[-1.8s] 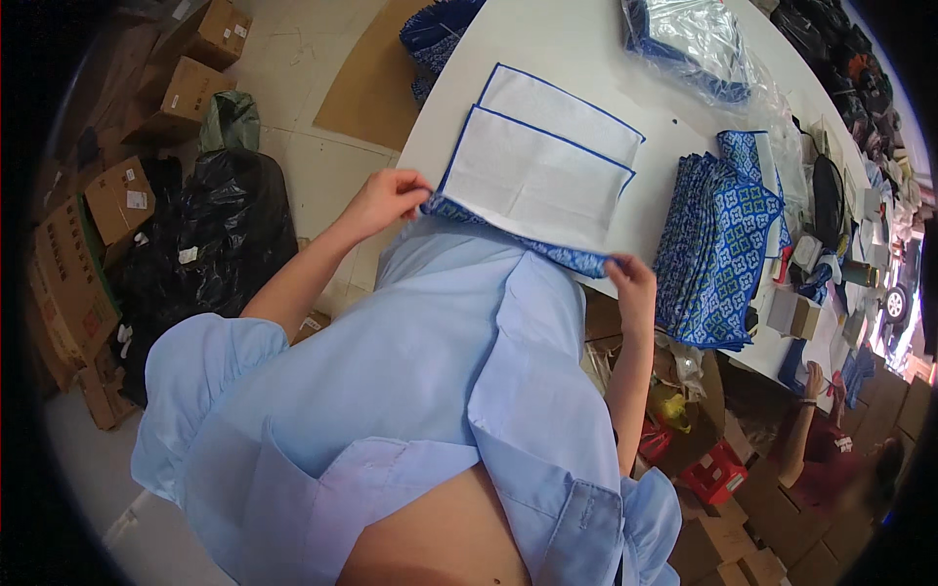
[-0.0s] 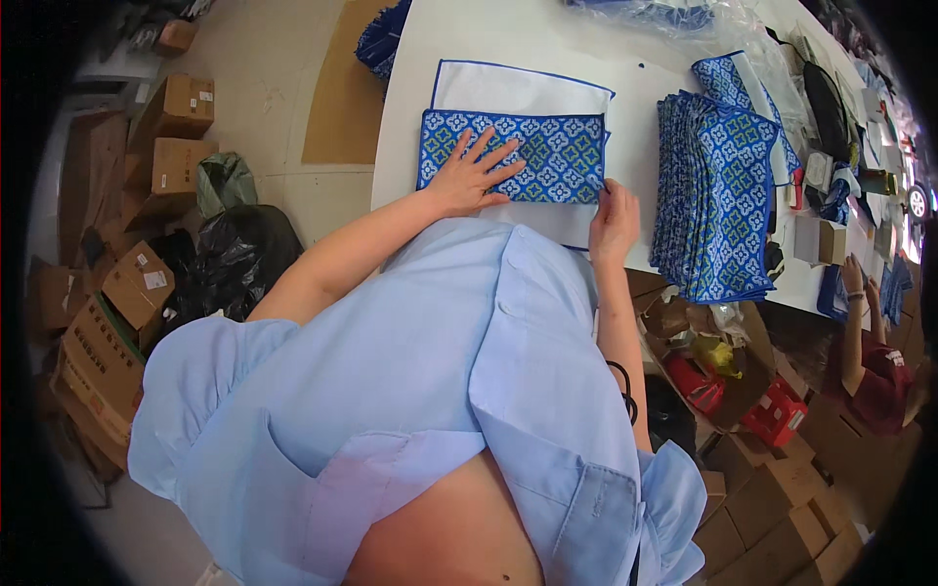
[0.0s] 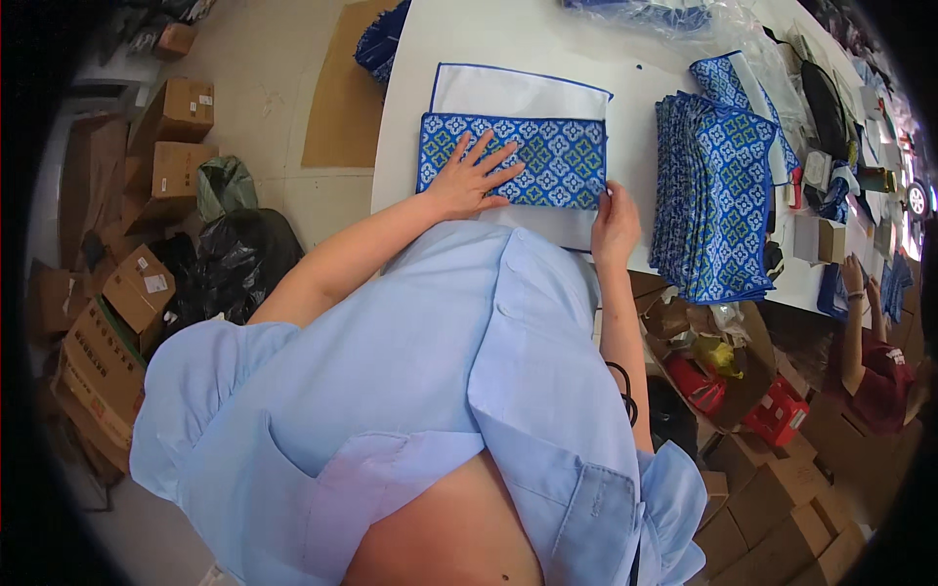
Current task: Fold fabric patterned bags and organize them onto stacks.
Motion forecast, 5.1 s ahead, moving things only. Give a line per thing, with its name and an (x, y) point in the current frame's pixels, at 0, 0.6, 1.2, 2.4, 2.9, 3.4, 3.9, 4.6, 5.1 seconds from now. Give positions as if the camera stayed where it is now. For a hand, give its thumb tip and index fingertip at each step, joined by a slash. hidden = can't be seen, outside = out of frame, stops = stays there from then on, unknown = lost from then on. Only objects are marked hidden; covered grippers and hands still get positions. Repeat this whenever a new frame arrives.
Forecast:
blue patterned fabric piece with white backing: (516, 161) (514, 169) (536, 154) (562, 134) (562, 160) (573, 162) (590, 117) (637, 114) (543, 78)
left hand: (507, 202)/(523, 168) (584, 152)/(585, 119) (570, 116)/(574, 109) (534, 25)/(545, 27) (541, 33)/(550, 31) (521, 30)/(535, 42) (685, 37)/(686, 24) (507, 35)/(512, 41) (435, 58)/(441, 60)
right hand: (604, 197)/(608, 191) (592, 206)/(598, 202) (612, 189)/(613, 179) (689, 102)/(698, 83) (718, 114)/(703, 99) (718, 93)/(700, 114) (664, 54)/(696, 18) (792, 153)/(784, 144) (662, 139)/(658, 122)

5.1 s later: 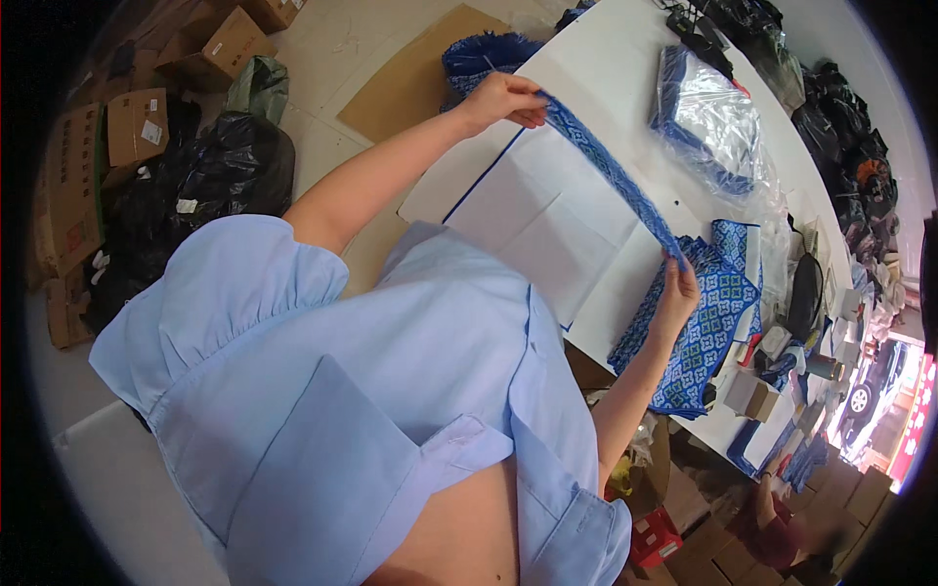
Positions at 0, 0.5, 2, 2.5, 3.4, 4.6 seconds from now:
blue patterned fabric piece with white backing: (611, 173) (567, 193) (571, 201) (559, 206) (582, 198) (567, 201)
left hand: (544, 107)/(546, 110) (499, 155)/(499, 146) (556, 176)/(571, 149) (535, 133)/(543, 125) (549, 113)/(553, 113) (504, 171)/(497, 171)
right hand: (669, 264)/(672, 250) (608, 265)/(623, 254) (607, 219)/(629, 207) (630, 231)/(639, 220) (648, 287)/(649, 282) (611, 268)/(611, 275)

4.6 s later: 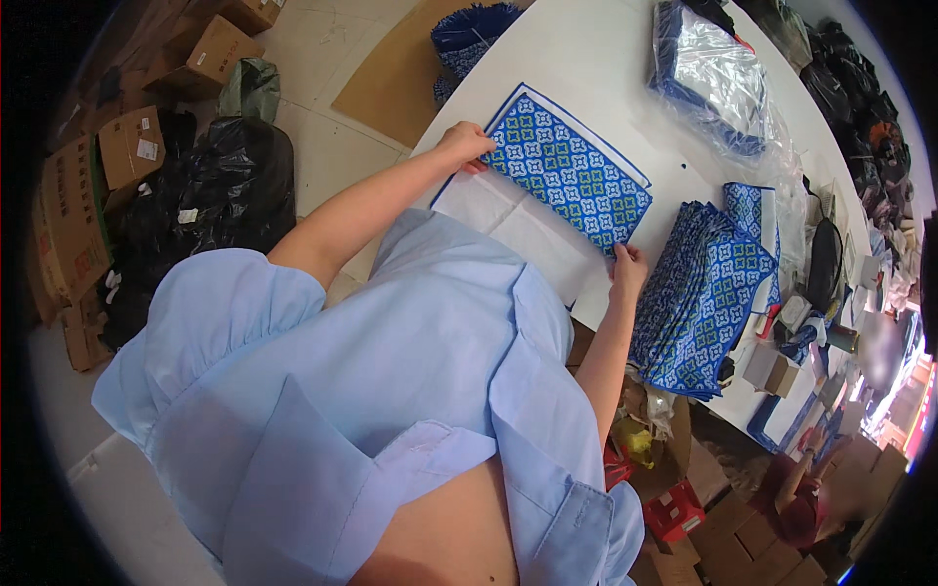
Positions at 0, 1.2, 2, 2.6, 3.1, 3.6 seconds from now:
blue patterned fabric piece with white backing: (569, 171) (713, 267) (709, 313) (714, 318) (722, 308) (722, 308)
blue patterned fabric piece with white backing: (525, 214) (525, 214) (525, 214) (525, 214) (542, 185) (526, 183)
left hand: (496, 146)/(489, 146) (708, 149)/(702, 147) (742, 234)/(745, 232) (719, 297)/(745, 283) (458, 220)/(492, 209) (437, 221)/(457, 215)
right hand: (619, 240)/(620, 247) (719, 362)/(719, 363) (684, 387)/(682, 389) (657, 337)/(691, 340) (582, 317)/(590, 286) (565, 301)/(564, 290)

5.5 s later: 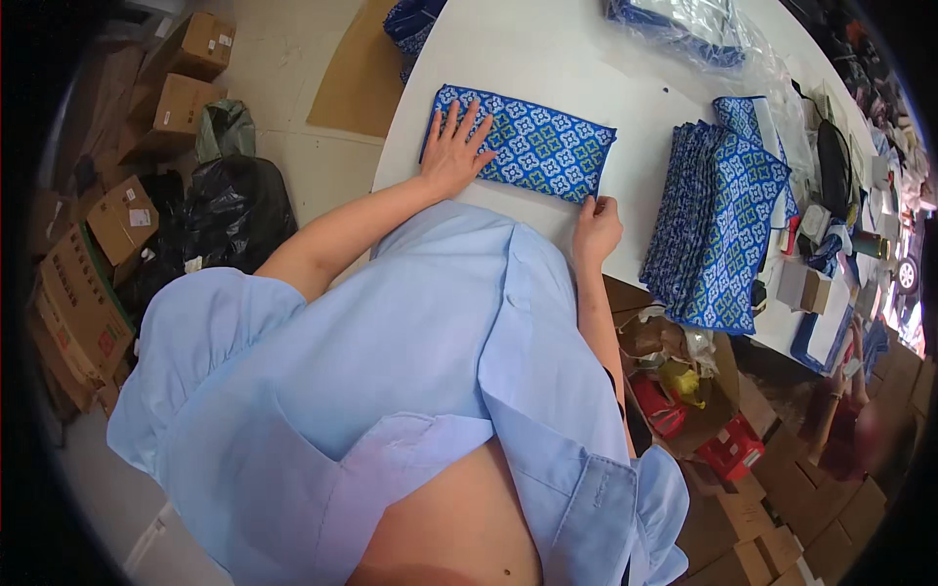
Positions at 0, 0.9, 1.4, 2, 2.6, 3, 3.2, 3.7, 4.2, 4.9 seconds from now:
blue patterned fabric piece with white backing: (520, 142) (548, 137) (546, 130) (555, 118) (553, 121) (590, 94) (579, 104) (584, 69) (553, 122) (570, 133)
left hand: (493, 154)/(490, 119) (444, 120)/(447, 95) (455, 117)/(457, 106) (463, 98)/(464, 96) (465, 39)/(463, 37) (490, 28)/(487, 30) (494, 17)/(494, 20) (475, 51)/(471, 57) (471, 105)/(467, 101) (492, 108)/(486, 105)
right hand: (588, 199)/(599, 206) (620, 201)/(627, 191) (633, 191)/(639, 180) (634, 187)/(640, 176) (697, 149)/(696, 134) (705, 146)/(703, 132) (710, 148)/(708, 134) (670, 160)/(682, 150) (629, 178)/(627, 183) (633, 184)/(635, 195)

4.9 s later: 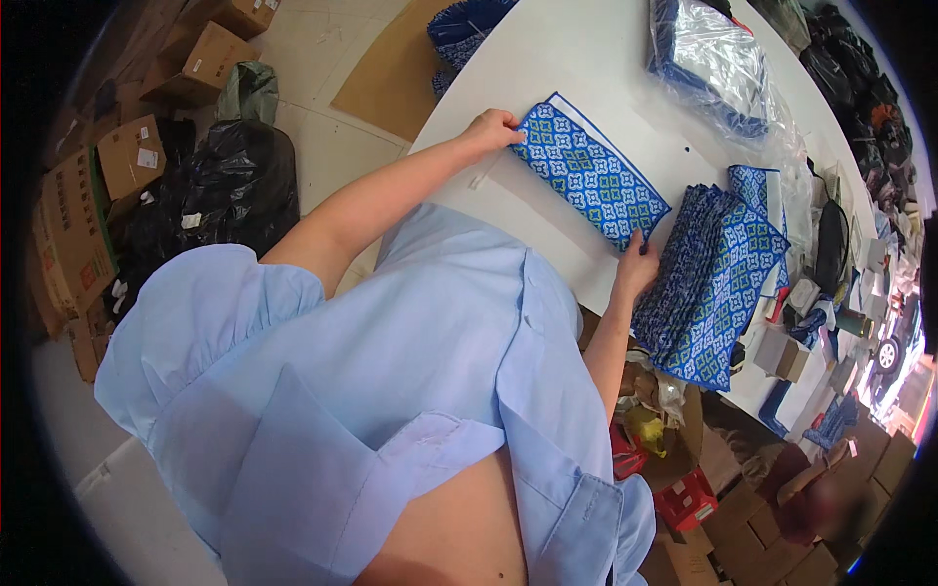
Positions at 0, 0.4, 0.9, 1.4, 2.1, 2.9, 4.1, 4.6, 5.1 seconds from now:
blue patterned fabric piece with white backing: (591, 173) (595, 168) (598, 168) (597, 167) (585, 166) (566, 164) (566, 181) (561, 185) (551, 197)
left hand: (524, 133)/(519, 129) (534, 121)/(526, 118) (535, 119)/(527, 117) (534, 117)/(525, 115) (458, 118)/(456, 118) (525, 83)/(530, 59) (533, 142)/(535, 110) (530, 141)/(535, 110) (509, 125)/(504, 114)
right hand: (641, 233)/(640, 244) (645, 240)/(648, 243) (644, 236)/(648, 241) (644, 233)/(652, 239) (637, 235)/(645, 237) (619, 227)/(628, 227) (582, 209)/(597, 185) (622, 203)/(642, 185) (631, 209)/(640, 200)

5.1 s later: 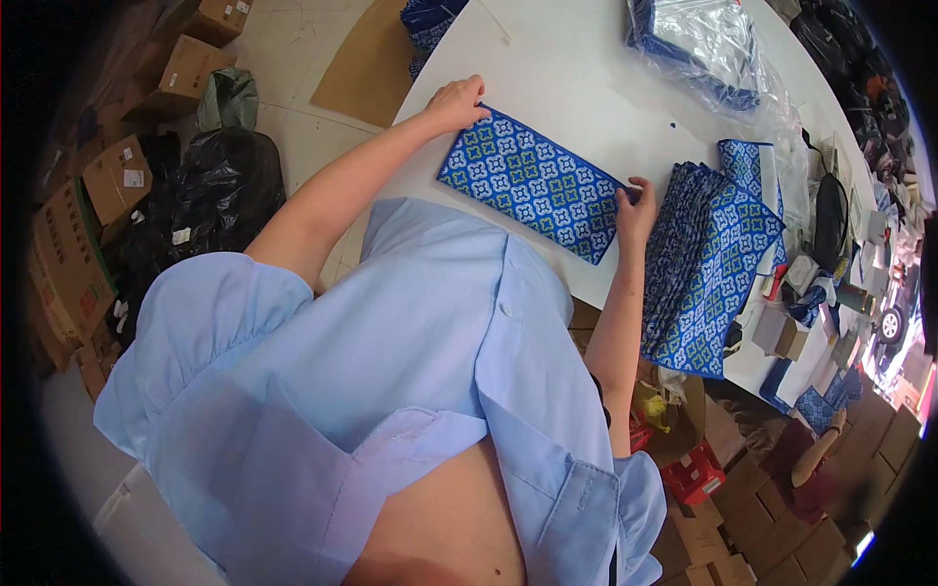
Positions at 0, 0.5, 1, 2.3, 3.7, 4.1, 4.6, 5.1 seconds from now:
blue patterned fabric piece with white backing: (535, 182) (541, 175) (537, 176) (526, 179) (719, 280) (721, 281) (727, 266) (717, 278)
left hand: (485, 112)/(479, 101) (488, 107)/(492, 108) (487, 108)/(483, 108) (459, 137)/(447, 138) (747, 201)/(751, 189) (744, 206)/(750, 192) (719, 256)/(736, 235) (718, 252)/(738, 232)
right hand: (618, 190)/(627, 180) (629, 194)/(629, 193) (627, 193)/(626, 194) (600, 227)/(607, 232) (690, 366)/(687, 366) (687, 358)/(687, 366) (696, 293)/(721, 284) (663, 284)/(702, 272)

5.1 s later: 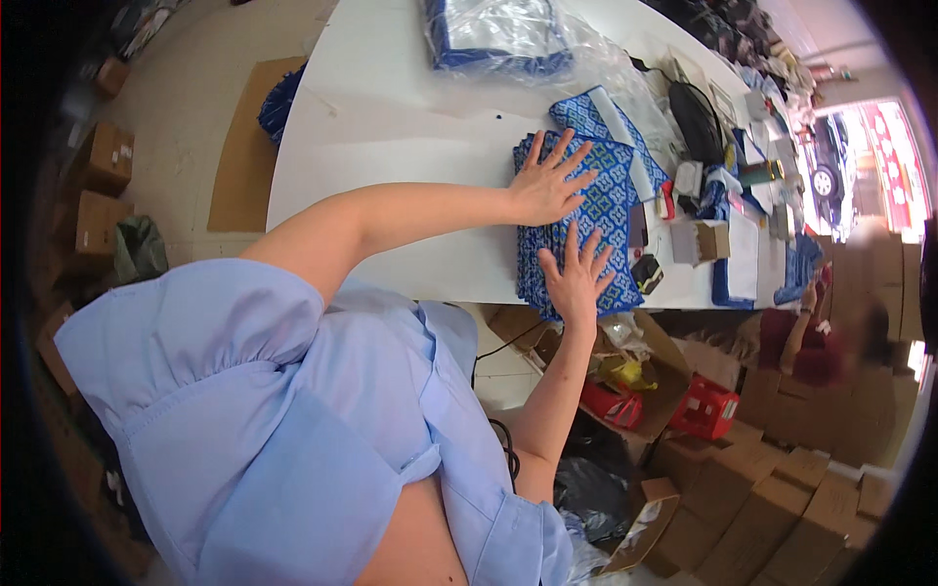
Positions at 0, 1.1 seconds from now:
left hand: (581, 200)/(592, 174) (370, 261)/(385, 237)

